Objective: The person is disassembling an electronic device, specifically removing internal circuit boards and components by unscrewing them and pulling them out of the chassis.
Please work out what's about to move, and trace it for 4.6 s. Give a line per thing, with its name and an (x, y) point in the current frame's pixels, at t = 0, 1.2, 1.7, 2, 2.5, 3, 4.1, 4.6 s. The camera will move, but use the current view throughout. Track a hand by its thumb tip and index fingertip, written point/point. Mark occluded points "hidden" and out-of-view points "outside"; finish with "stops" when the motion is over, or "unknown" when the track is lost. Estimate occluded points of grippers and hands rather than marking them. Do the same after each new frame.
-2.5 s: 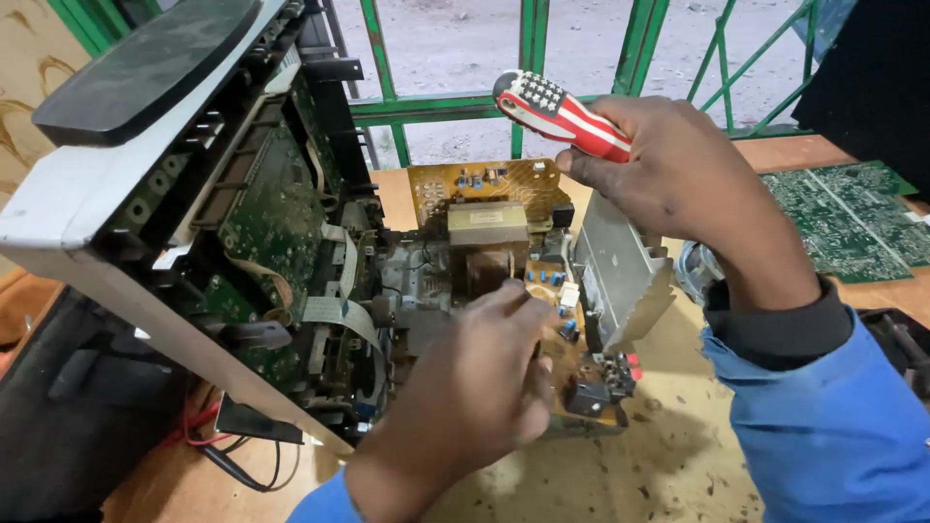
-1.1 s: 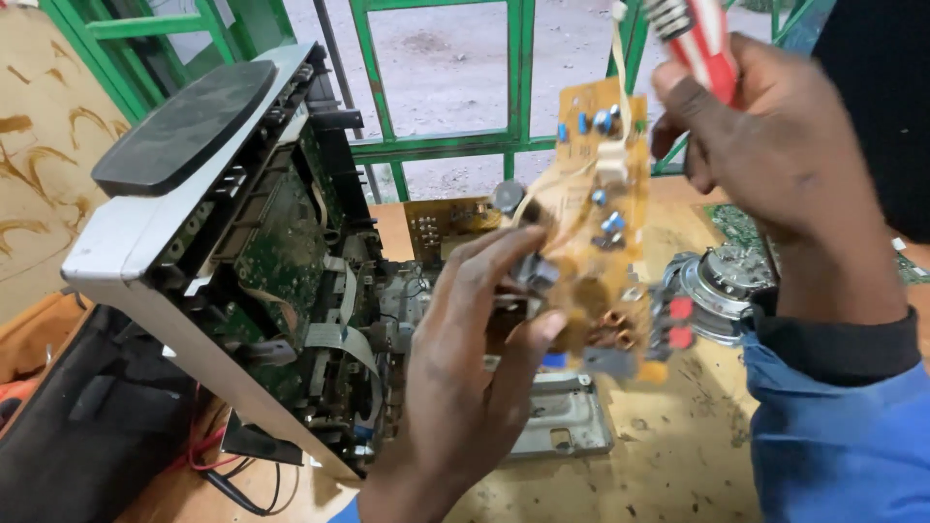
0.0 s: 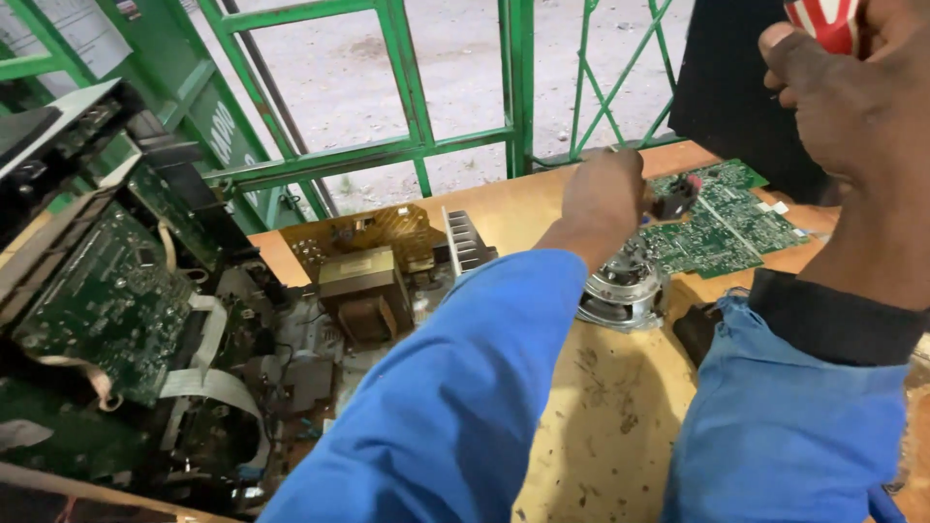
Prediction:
stars-and-stripes screwdriver: (828, 26) (769, 36) (663, 81) (572, 119) (331, 221) (317, 256) (335, 236) (321, 218)
yellow circuit board with red terminals: (661, 199) (700, 223) (693, 215) stops
left hand: (638, 194)/(628, 192) (675, 206)/(682, 197) (640, 173)/(629, 88) (400, 299)/(441, 273) (378, 411)/(418, 346) (395, 424)/(428, 346) (393, 420)/(411, 389) (396, 413)/(409, 410)
right hand: (771, 30)/(805, 6) (723, 55)/(731, 29) unknown

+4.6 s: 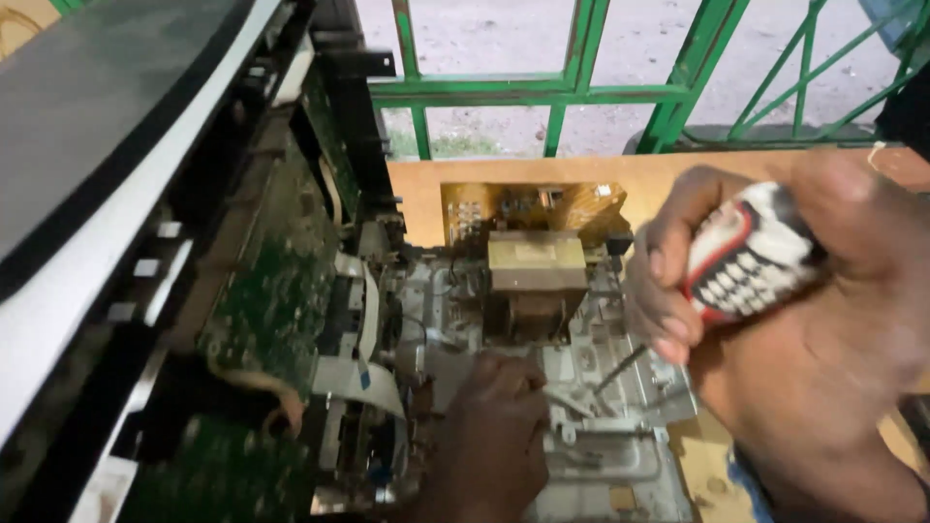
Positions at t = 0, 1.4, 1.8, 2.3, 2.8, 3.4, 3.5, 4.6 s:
stars-and-stripes screwdriver: (729, 276) (691, 252) (681, 261) (708, 272) (737, 362) (735, 378) (719, 359) (803, 426)
left hand: (531, 434)/(546, 433) (651, 399)/(668, 398) (648, 401)/(674, 396) (661, 411)/(673, 393) (681, 424)/(683, 409) (679, 409)/(693, 391) (675, 411)/(693, 383) (725, 464)/(722, 410)
right hand: (812, 177)/(676, 284) (712, 187)/(662, 283) (704, 202)/(650, 284) (758, 204)/(741, 236) (797, 255)/(741, 261) (800, 259)/(761, 254) (783, 232)/(732, 232) (868, 300)/(814, 307)

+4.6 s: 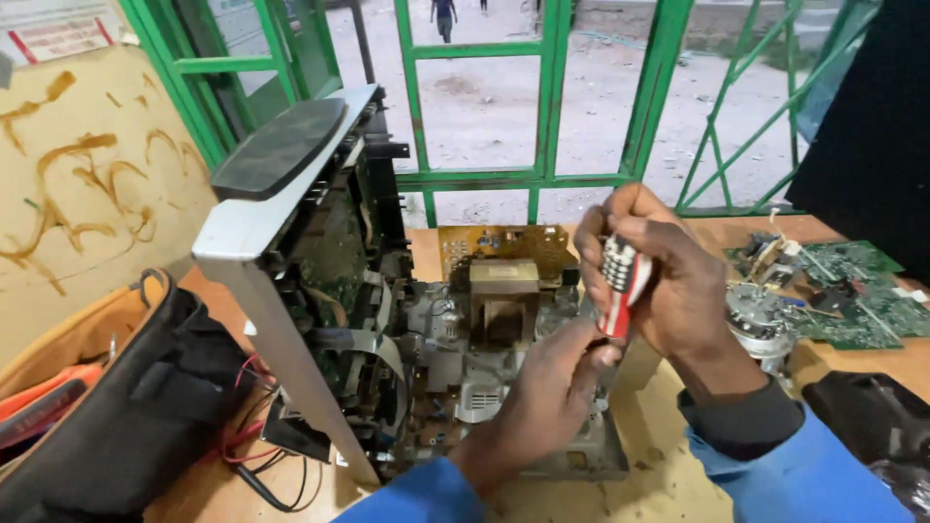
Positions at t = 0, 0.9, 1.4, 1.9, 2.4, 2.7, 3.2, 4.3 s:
stars-and-stripes screwdriver: (620, 298) (612, 303) (611, 310) (609, 308) (611, 314) (604, 308) (600, 306) (595, 308)
left hand: (604, 351)/(620, 343) (616, 356)/(604, 358) (614, 353)/(608, 346) (612, 348)/(596, 359) (616, 349)/(598, 357) (605, 348)/(608, 346) (609, 349)/(599, 352) (609, 347)/(587, 358)
right hand: (626, 219)/(617, 234) (584, 226)/(570, 257) (560, 254)/(578, 259) (553, 273)/(577, 251) (554, 281)/(577, 245) (553, 286)/(577, 236) (551, 286)/(574, 218) (547, 292)/(567, 231)

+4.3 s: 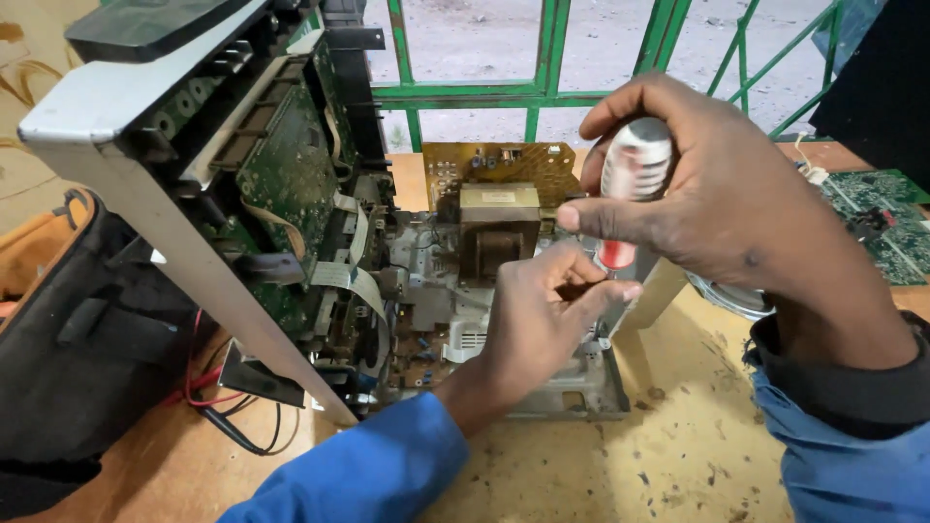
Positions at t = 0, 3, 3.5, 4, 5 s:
stars-and-stripes screwdriver: (620, 240) hidden hidden (772, 95) (594, 139)
left hand: (632, 287)/(601, 299) (785, 257)/(780, 244) (805, 354)/(818, 345) (623, 165)/(620, 149) (589, 192)/(583, 195)

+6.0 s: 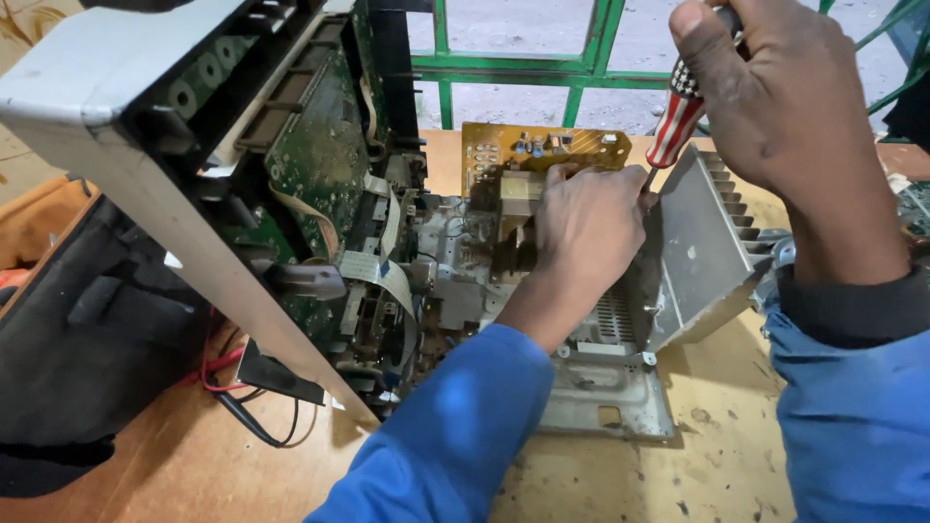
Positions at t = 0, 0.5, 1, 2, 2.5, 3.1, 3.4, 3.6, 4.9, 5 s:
stars-and-stripes screwdriver: (674, 128) (688, 117) (702, 125) (689, 126) (697, 132) (705, 128) (695, 126) (707, 126) (684, 120) (682, 119)
left hand: (639, 195)/(636, 201) (634, 200)/(636, 202) (636, 208)/(637, 206) (652, 177)/(664, 149) (669, 179)/(668, 163) (656, 186)/(658, 201) (661, 183)/(646, 187) (658, 188)/(655, 191) (656, 179)/(640, 177) (645, 183)/(638, 181)
right hand: (688, 21)/outside (742, 8)/(706, 27) (756, 5)/(725, 30) outside/(676, 39) outside/(701, 23) outside (699, 25)/(704, 28) (732, 19)/(723, 22) (729, 7)/(719, 24) outside/(681, 25)

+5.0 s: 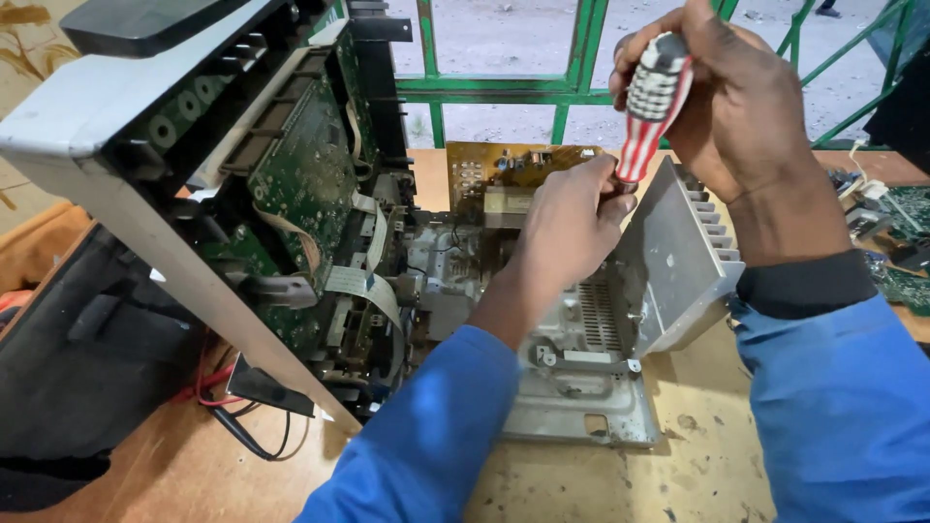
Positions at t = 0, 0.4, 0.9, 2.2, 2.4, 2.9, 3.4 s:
stars-and-stripes screwdriver: (642, 138) (649, 141) (646, 151) (648, 149) (648, 157) (644, 152) (641, 152)
right hand: (698, 11)/(635, 52) (639, 67)/(656, 56) (611, 110)/(628, 82) (634, 117)/(660, 85) (618, 120)/(661, 43) (612, 129)/(649, 65) (611, 141)/(646, 66)

